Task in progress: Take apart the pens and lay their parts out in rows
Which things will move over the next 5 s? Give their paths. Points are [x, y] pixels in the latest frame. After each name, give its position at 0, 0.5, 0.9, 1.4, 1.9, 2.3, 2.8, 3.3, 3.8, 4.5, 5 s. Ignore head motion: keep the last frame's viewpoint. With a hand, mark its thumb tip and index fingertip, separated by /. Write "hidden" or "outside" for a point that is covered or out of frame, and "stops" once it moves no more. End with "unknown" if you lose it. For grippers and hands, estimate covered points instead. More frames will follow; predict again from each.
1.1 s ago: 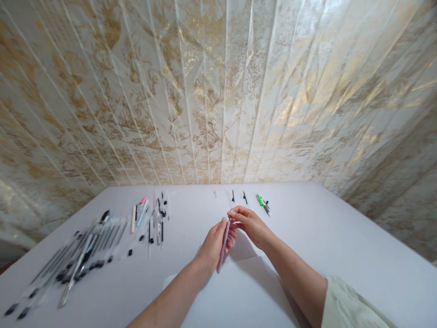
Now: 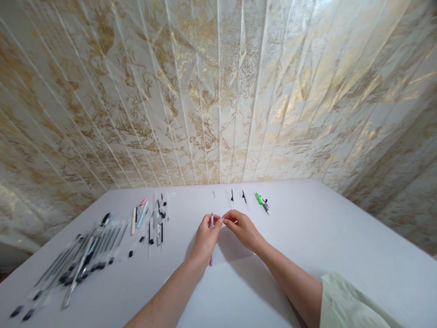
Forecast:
pink pen barrel: [212, 237] [208, 233] hidden hidden hidden hidden hidden [221, 221] [218, 216] [227, 209] [232, 203]
black ink refill: hidden hidden hidden hidden hidden hidden hidden hidden hidden [194, 205] [207, 203]
small clear pen tip: [221, 220] [217, 223] [212, 197] [218, 199] [214, 197] [215, 196] hidden hidden hidden hidden hidden
right hand: [225, 220]/[222, 223] [221, 226]/[220, 224] [225, 226]/[220, 224] [225, 225]/[221, 225] [226, 224]/[220, 225] [225, 224]/[221, 225] [226, 224]/[221, 225] [220, 230]/[220, 226] [225, 221]/[224, 223] [233, 214]/[234, 216] [235, 209]/[235, 211]

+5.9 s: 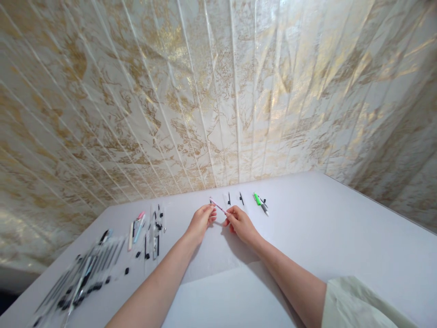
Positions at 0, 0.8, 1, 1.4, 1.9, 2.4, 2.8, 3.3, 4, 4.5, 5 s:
pink pen barrel: [221, 210] [205, 217] [204, 218] [203, 219] [205, 208] stops
left hand: [212, 207]/[215, 206] [202, 212]/[204, 213] [201, 212]/[204, 214] [206, 216]/[211, 216] [207, 209]/[207, 203] [206, 211]/[208, 209] [182, 239]/[187, 235] [112, 267]/[116, 263] [101, 256]/[99, 261] [219, 229]/[221, 233] [225, 220]/[227, 231]
right hand: [226, 214]/[226, 217] [219, 219]/[221, 226] [219, 221]/[222, 227] [217, 226]/[219, 233] [219, 230]/[217, 234] [220, 231]/[218, 235] [219, 232]/[218, 238] [219, 236]/[218, 241] [220, 235]/[218, 240] [226, 210]/[223, 215] [223, 209]/[221, 217]

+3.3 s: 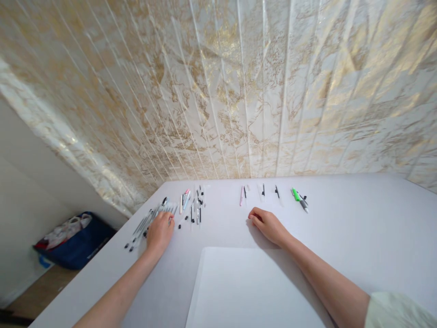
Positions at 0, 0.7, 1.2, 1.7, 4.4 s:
left hand: [173, 219]/[175, 218] [166, 210]/[164, 214] [255, 209]/[256, 214] [261, 203]/[261, 213] [261, 204]/[261, 207]
right hand: [253, 217]/[251, 221] [253, 217]/[251, 220] [263, 194]/[259, 199] [261, 193]/[257, 200] [259, 196]/[250, 201]

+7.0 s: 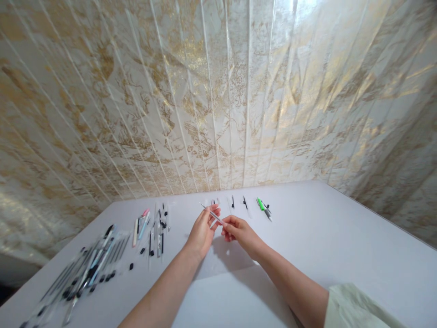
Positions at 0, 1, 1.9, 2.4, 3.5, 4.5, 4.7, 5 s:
translucent gray pen barrel: [214, 216] [215, 211] [228, 224] [228, 225] [227, 227] [224, 228] [225, 228] [220, 238]
left hand: [210, 207]/[217, 208] [220, 213]/[220, 211] [228, 226]/[231, 220] [229, 225]/[233, 225] [233, 225]/[230, 232] [231, 223]/[228, 230] [230, 221]/[231, 231] [229, 220]/[233, 232]
right hand: [221, 223]/[222, 227] [233, 209]/[235, 219] [236, 209]/[244, 222] [233, 209]/[243, 223] [231, 213]/[242, 222] [231, 215]/[235, 223] stops

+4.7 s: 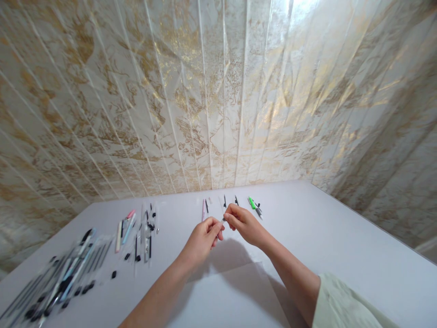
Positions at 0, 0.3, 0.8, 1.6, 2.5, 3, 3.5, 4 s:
translucent gray pen barrel: [218, 229] [213, 239] [216, 234] [212, 223] [217, 224] stops
left hand: [223, 221]/[224, 231] [223, 220]/[226, 232] [224, 222]/[226, 232] [218, 223]/[217, 225] [217, 225]/[221, 224] stops

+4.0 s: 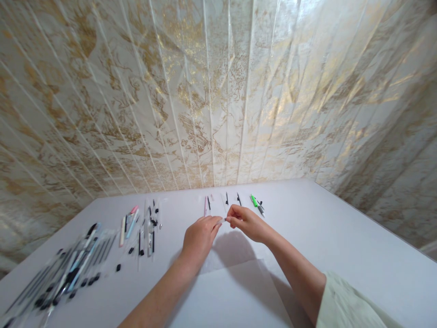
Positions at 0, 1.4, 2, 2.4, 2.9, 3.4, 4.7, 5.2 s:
translucent gray pen barrel: [220, 222] [221, 223] [205, 218] hidden hidden hidden [212, 237] hidden
black ink refill: hidden hidden [234, 198] [205, 208] [192, 207] [196, 201] stops
left hand: [220, 224]/[224, 222] [218, 225]/[222, 224] [209, 217]/[209, 225] [215, 212]/[220, 214] [191, 217]/[191, 213] [197, 209]/[194, 207] [208, 241]/[212, 240] [197, 205]/[199, 206]
right hand: [227, 219]/[230, 222] [226, 219]/[228, 221] [255, 195]/[257, 198] [219, 226]/[219, 228] [220, 231]/[220, 236] [220, 232]/[219, 239] [230, 211]/[227, 217] [226, 212]/[224, 220]

